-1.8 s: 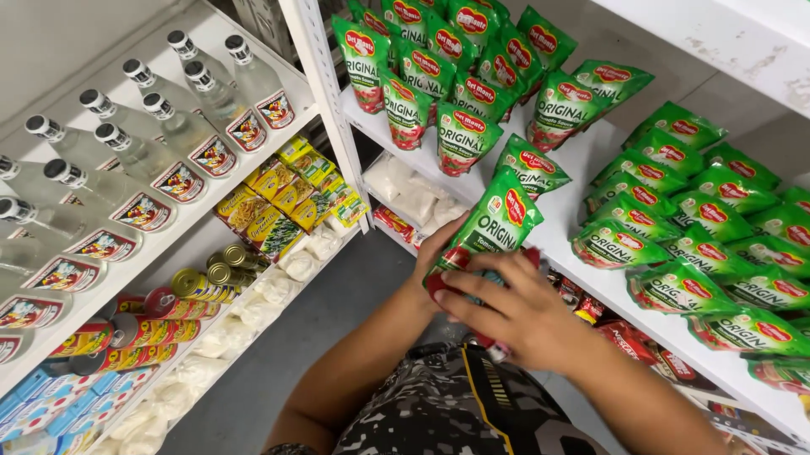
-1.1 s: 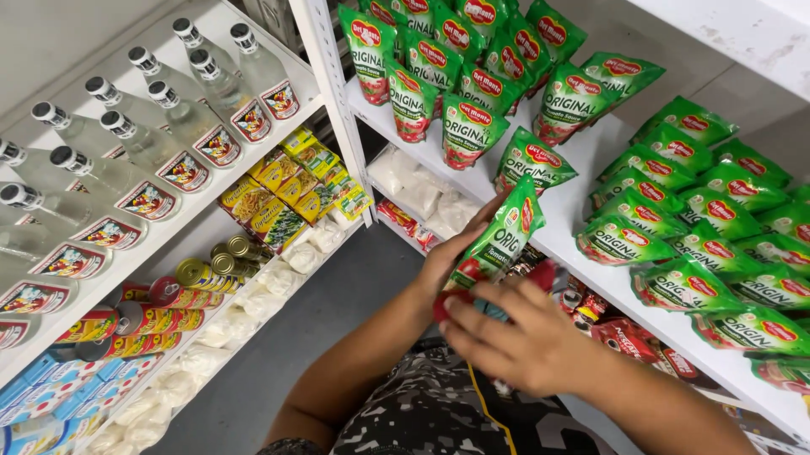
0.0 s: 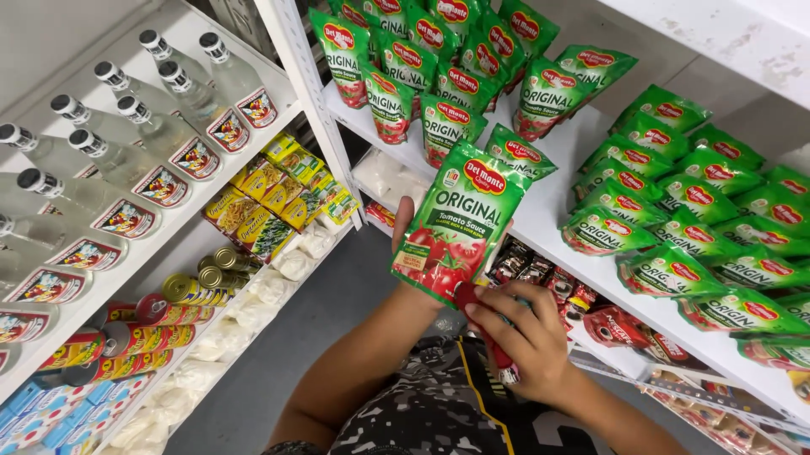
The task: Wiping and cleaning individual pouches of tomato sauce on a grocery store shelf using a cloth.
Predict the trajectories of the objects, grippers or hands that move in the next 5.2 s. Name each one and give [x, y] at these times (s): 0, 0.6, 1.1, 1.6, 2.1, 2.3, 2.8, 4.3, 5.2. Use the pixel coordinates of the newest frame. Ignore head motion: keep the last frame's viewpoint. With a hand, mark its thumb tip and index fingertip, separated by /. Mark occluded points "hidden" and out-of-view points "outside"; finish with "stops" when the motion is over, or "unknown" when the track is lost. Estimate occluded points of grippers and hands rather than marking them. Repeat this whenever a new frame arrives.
green tomato sauce pouch: [458, 227] [469, 237] [474, 250] [478, 258] [455, 219] [473, 241] [460, 249] [425, 252] [466, 286]
dark red cloth: [487, 326] [520, 275] [522, 276] [514, 266] [473, 283] [513, 207] [499, 218] [456, 255] [519, 327]
left hand: [413, 201]/[472, 188] [419, 213]/[478, 202] [425, 226]/[481, 212] [445, 230]/[496, 239] [417, 186]/[469, 191] [437, 219]/[474, 220] [425, 221]/[474, 223] [413, 233]/[430, 199] [431, 269]/[459, 264]
right hand: [472, 318]/[464, 310] [510, 258]/[513, 248] [504, 256]/[511, 242] [497, 246]/[497, 233] [458, 271]/[449, 264] [497, 191]/[499, 179] [483, 206]/[483, 189] [462, 241]/[478, 218] [500, 269]/[485, 270]

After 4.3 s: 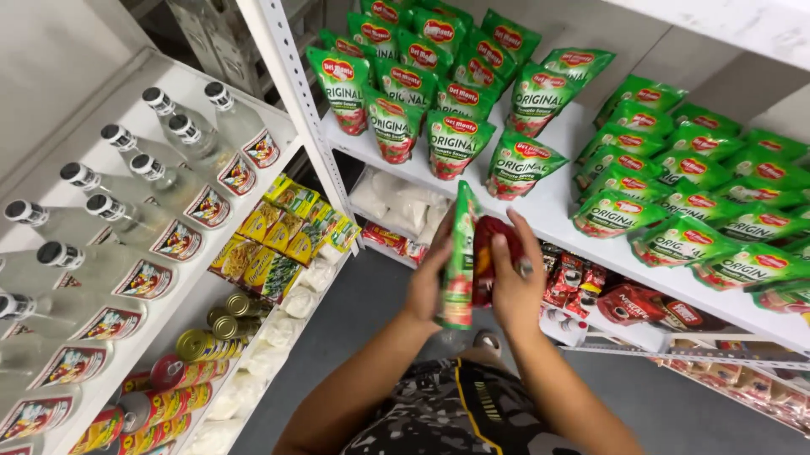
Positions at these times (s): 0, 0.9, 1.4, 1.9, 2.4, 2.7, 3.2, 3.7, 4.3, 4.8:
green tomato sauce pouch: [459, 255] [496, 284] [539, 289] [530, 317] [563, 290] [573, 285] [629, 272] [600, 236] [605, 257] [610, 249]
dark red cloth: [491, 253] [556, 315] [642, 293] [632, 328] [628, 299] [634, 310] [714, 270] [653, 354] [721, 287] [668, 307]
left hand: [446, 238]/[453, 204] [460, 272]/[486, 263] [505, 279]/[542, 251] [505, 288]/[537, 273] [534, 273]/[571, 266] [547, 261]/[584, 258] [598, 248]/[633, 222] [573, 243]/[619, 238] [554, 251]/[592, 246] [555, 237]/[615, 231]
right hand: [496, 238]/[506, 214] [529, 261]/[512, 264] [635, 270]/[625, 247] [628, 344]/[619, 303] [605, 317]/[621, 274] [608, 316]/[621, 290] [692, 282]/[688, 249] [655, 388]/[621, 350] [697, 288]/[691, 266] [646, 311]/[656, 283]

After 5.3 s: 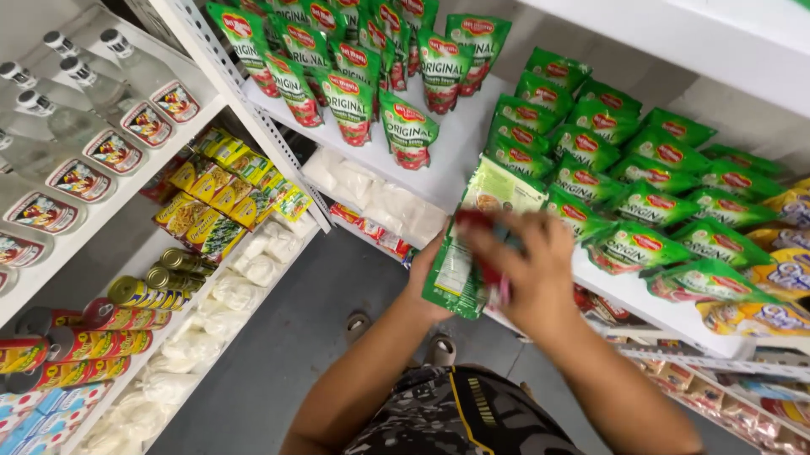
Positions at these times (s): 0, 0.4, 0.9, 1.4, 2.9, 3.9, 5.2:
green tomato sauce pouch: [478, 238] [462, 243] [457, 252] [444, 238] [400, 229] [457, 261] [449, 263]
dark red cloth: [487, 253] [486, 251] [516, 262] [475, 351] [494, 327] [479, 294] [458, 332]
left hand: [442, 208]/[473, 225] [430, 228]/[463, 231] [409, 235]/[458, 217] [406, 242]/[432, 226] [394, 280]/[388, 250] [386, 263]/[434, 243] [397, 256]/[448, 243]
right hand: [473, 255]/[461, 229] [479, 249]/[461, 227] [505, 258]/[510, 236] [471, 352]/[478, 324] [471, 315]/[491, 302] [464, 286]/[467, 267] [438, 347]/[439, 311]

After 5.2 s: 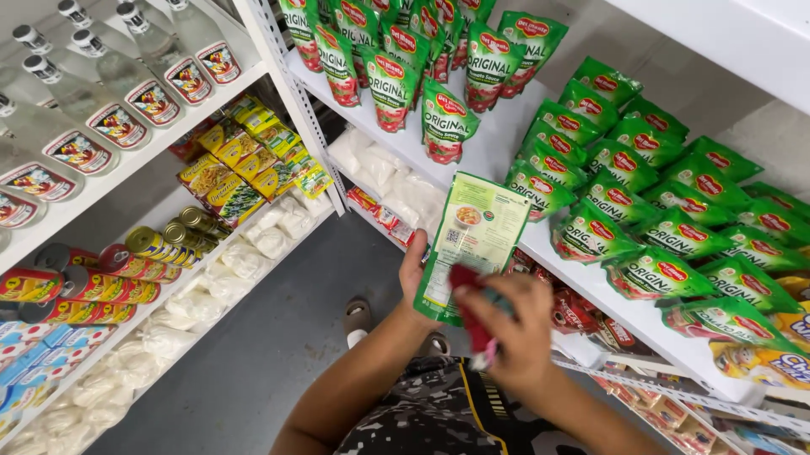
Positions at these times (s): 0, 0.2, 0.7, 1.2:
green tomato sauce pouch: [471, 248] [478, 268] [470, 258] [526, 246]
dark red cloth: [476, 312] [480, 262] [488, 247] [537, 319]
left hand: [419, 234]/[473, 228] [426, 245]/[473, 249] [422, 240]/[461, 243] [527, 298]/[539, 230]
right hand: [453, 325]/[461, 289] [469, 273]/[460, 237] [489, 258]/[476, 221] [528, 278]/[534, 248]

